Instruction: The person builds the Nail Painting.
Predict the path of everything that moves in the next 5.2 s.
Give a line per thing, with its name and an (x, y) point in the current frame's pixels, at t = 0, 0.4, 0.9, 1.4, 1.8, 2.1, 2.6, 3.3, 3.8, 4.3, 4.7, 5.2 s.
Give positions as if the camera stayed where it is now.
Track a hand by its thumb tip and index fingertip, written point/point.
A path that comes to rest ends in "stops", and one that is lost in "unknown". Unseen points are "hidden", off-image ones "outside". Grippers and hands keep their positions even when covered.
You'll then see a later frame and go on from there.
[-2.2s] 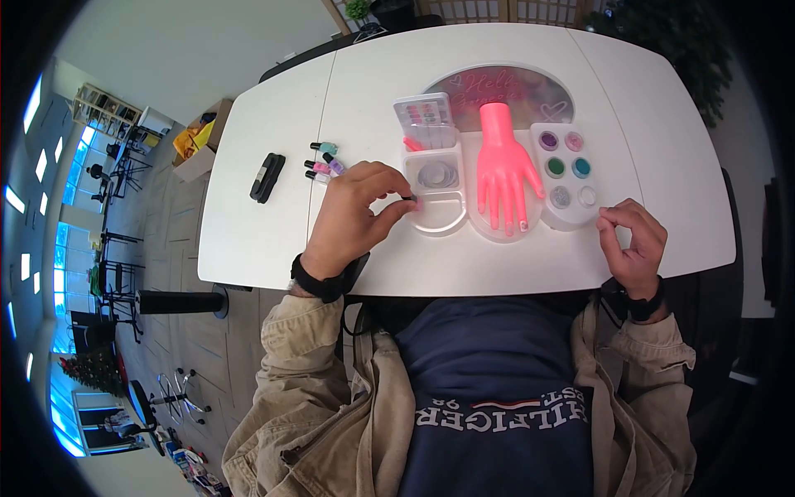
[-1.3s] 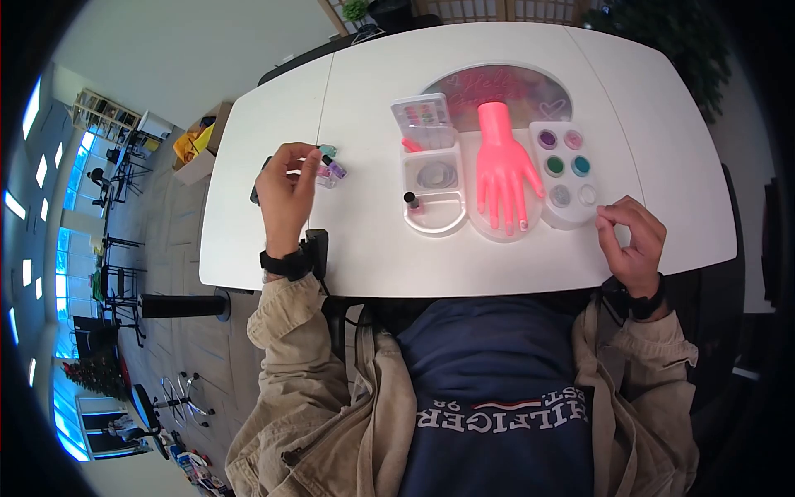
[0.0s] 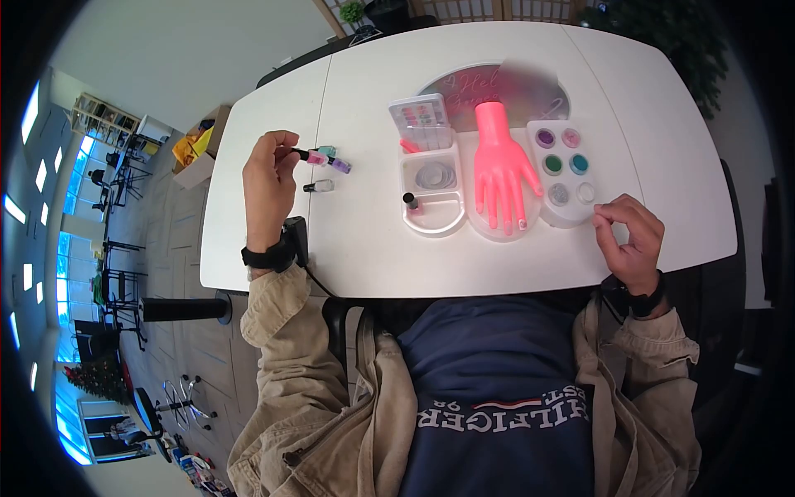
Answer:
light pink nail polish bottle: (312, 157) (408, 183) (427, 203) stops
purple nail polish bottle: (339, 164) (339, 164) (339, 164) (339, 164) (339, 164) (339, 164) (346, 160) (429, 177) (442, 195) stops
left hand: (290, 154)/(292, 141) (385, 178)/(381, 159) (426, 207)/(430, 194) (404, 193)/(410, 174) (328, 155)/(334, 145) (325, 167)/(333, 155) (333, 169)/(334, 156) (422, 192)/(413, 154) (445, 204)/(449, 164) (443, 206)/(449, 171) (399, 163)/(397, 142) (297, 138)/(297, 132)

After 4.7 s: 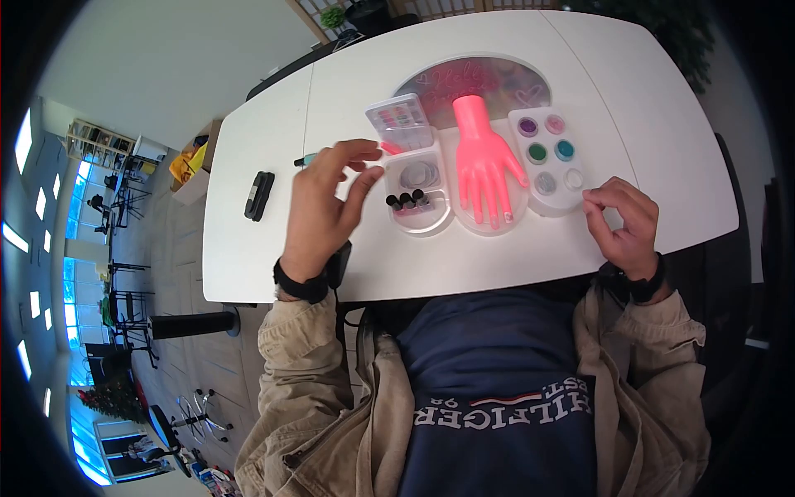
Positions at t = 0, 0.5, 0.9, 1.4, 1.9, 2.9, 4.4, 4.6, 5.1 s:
teal nail polish bottle: (306, 160) (306, 160) (310, 159) (313, 137) (442, 189) (435, 195) stops
clear nail polish bottle: (310, 195) (310, 195) (310, 195) (310, 195) (310, 195) (310, 195) (308, 192) (339, 196) (422, 204)
left hand: (377, 167)/(373, 147) (283, 150)/(283, 144) (299, 167)/(299, 153) (300, 143)/(297, 134) (430, 196)/(422, 159) (435, 202)/(441, 173) (290, 196)/(296, 186) (311, 200)/(323, 185) (405, 223)/(411, 212)

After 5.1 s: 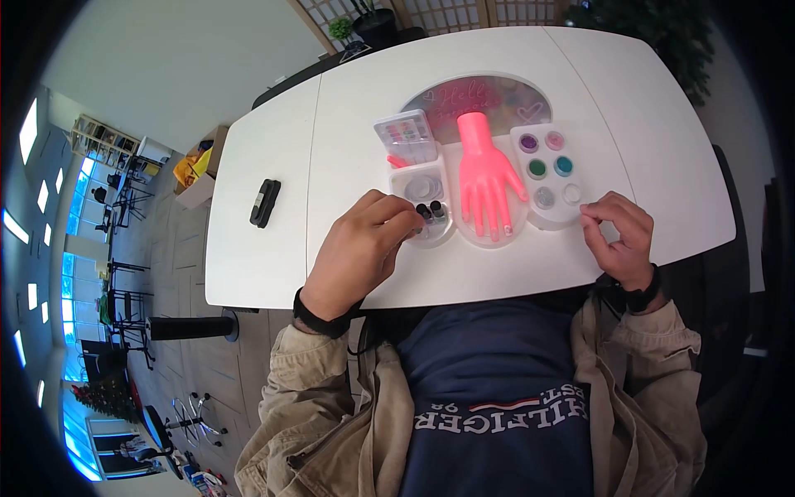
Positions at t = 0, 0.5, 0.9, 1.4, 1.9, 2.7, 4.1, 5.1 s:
left hand: (409, 233)/(415, 223) (413, 232)/(415, 224) (412, 229)/(414, 221) (347, 201)/(336, 201) (365, 197)/(352, 204) stops
right hand: (588, 215)/(586, 209) (587, 215)/(586, 210) (587, 216)/(586, 210) (587, 216)/(588, 212) (593, 202)/(593, 198) stops

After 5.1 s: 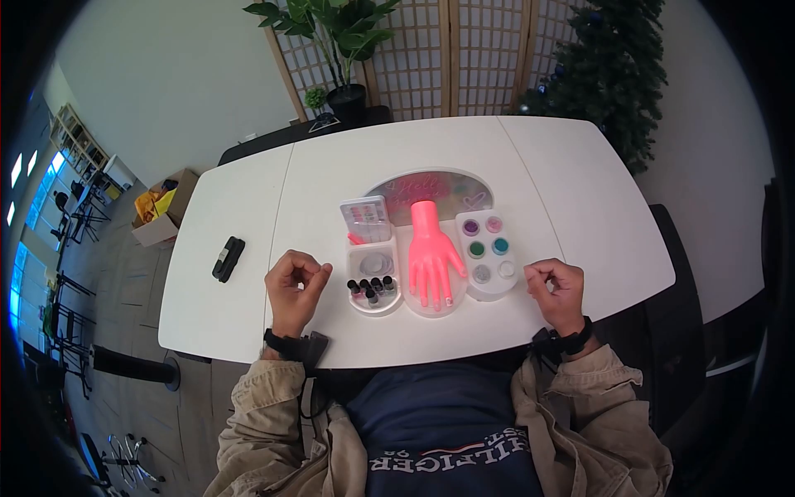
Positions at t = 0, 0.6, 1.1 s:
left hand: (326, 268)/(313, 272) (236, 249)/(216, 235) (241, 266)/(223, 245)

